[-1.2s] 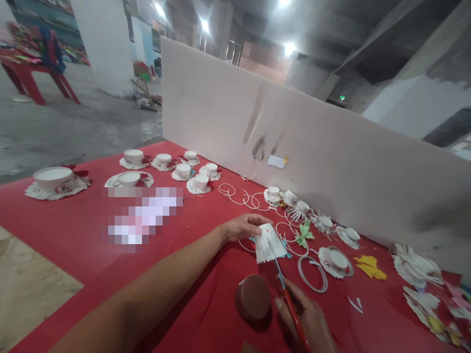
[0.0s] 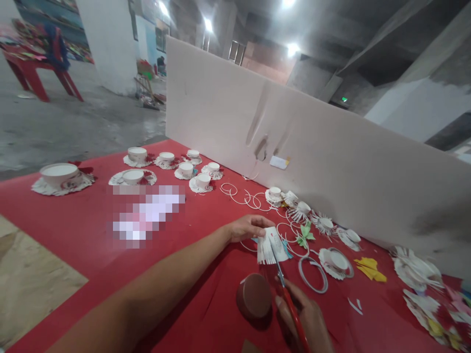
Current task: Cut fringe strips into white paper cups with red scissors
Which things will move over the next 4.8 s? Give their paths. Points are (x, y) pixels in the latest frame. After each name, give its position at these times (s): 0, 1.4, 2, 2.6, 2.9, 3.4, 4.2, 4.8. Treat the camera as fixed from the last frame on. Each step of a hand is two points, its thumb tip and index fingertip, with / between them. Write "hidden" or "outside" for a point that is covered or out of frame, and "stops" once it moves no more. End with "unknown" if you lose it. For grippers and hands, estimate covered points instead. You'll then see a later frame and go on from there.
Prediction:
white fringed paper cup: (272, 245) (263, 225) (264, 226) (267, 233) stops
left hand: (265, 235)/(274, 227) (260, 214)/(265, 209) (260, 214)/(266, 210) (263, 220)/(270, 215) stops

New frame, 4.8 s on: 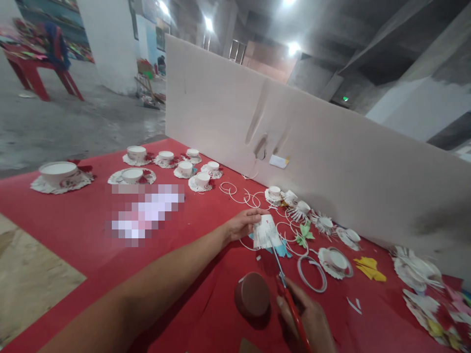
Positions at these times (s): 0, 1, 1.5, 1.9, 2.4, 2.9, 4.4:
white fringed paper cup: (266, 232) (267, 238) (267, 241) (267, 243) (268, 246) (272, 242) (266, 232)
left hand: (261, 219)/(268, 214) (261, 226)/(269, 220) (261, 229)/(270, 223) (262, 231)/(271, 224) (263, 235)/(272, 226) (268, 229)/(273, 220) (263, 219)/(268, 214)

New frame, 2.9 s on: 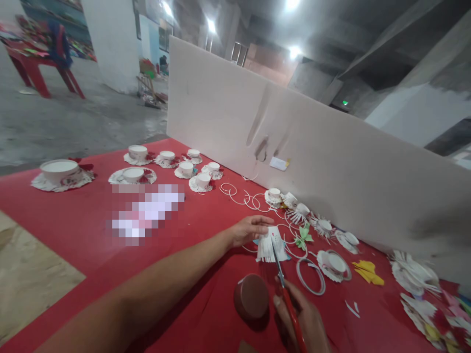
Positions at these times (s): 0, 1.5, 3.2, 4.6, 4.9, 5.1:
white fringed paper cup: (272, 244) (266, 233) (268, 243) (268, 232) (263, 226) (262, 224)
left hand: (268, 231)/(273, 222) (263, 221)/(268, 216) (263, 230)/(271, 224) (266, 224)/(270, 220) (261, 216)/(264, 216) (260, 215)/(263, 216)

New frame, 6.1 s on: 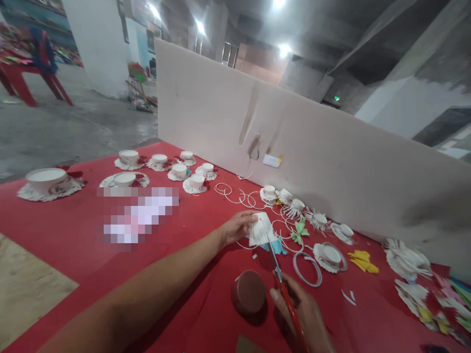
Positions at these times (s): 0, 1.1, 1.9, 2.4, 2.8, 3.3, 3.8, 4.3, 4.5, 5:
white fringed paper cup: (261, 228) (261, 228) (261, 228) (261, 229) (261, 232) (262, 236) (265, 240) (267, 243) (266, 242) (251, 219)
red and yellow scissors: (282, 282) (282, 282) (282, 282) (283, 283) (282, 283) (281, 283) (281, 283) (282, 282) (281, 281) (323, 318)
left hand: (258, 220)/(263, 218) (258, 220)/(263, 217) (258, 220)/(263, 217) (258, 220)/(263, 217) (258, 223)/(263, 217) (260, 227)/(265, 221) (261, 232)/(267, 225) (262, 235)/(268, 227) (262, 235)/(268, 226) (242, 209)/(247, 209)
right hand: (271, 290)/(274, 274) (273, 287)/(275, 273) (272, 288)/(274, 273) (273, 289)/(272, 273) (274, 288)/(271, 275) (272, 289)/(271, 276) (272, 287)/(272, 274) (272, 288)/(273, 275) (272, 287)/(273, 273) (323, 336)/(305, 303)

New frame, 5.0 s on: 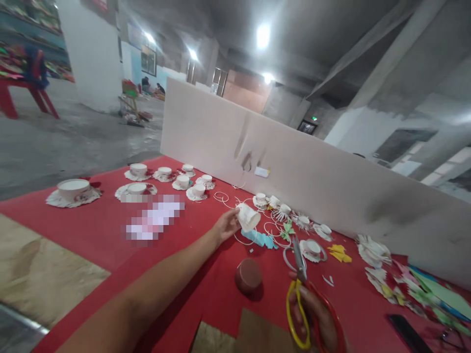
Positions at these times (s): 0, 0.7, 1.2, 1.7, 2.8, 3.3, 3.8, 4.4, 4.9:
white fringed paper cup: (248, 218) (212, 236) (213, 233) (207, 228) (194, 241) (204, 236) (220, 207) (222, 215) (215, 212)
red and yellow scissors: (304, 281) (313, 337) (308, 330) (304, 331) (295, 288) (281, 295) (308, 312) (298, 279) (265, 231)
left hand: (240, 210)/(244, 210) (204, 224)/(211, 221) (203, 224)/(211, 220) (197, 218)/(205, 213) (187, 226)/(196, 222) (198, 224)/(207, 223) (211, 195)/(220, 193) (219, 205)/(224, 203) (212, 202)/(217, 200)
right hand: (303, 290)/(292, 276) (318, 325)/(304, 316) (312, 324)/(295, 316) (307, 322)/(292, 317) (290, 289)/(292, 279) (276, 295)/(282, 282) (303, 320)/(305, 302) (296, 292)/(299, 274) (264, 234)/(264, 226)

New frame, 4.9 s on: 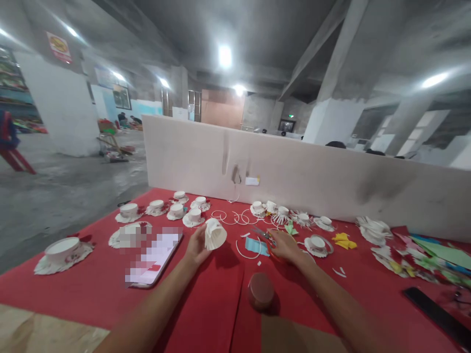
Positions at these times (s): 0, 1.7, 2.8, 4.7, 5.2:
white fringed paper cup: (215, 234) (216, 234) (198, 265) (200, 271) (201, 267)
left hand: (210, 225)/(214, 222) (211, 225)/(215, 222) (189, 255)/(197, 249) (192, 259)/(199, 254) (192, 257)/(199, 253)
right hand: (268, 243)/(267, 234) (305, 341)/(295, 317) (326, 318)/(328, 311) (322, 317)/(323, 308) (323, 315)/(324, 307)

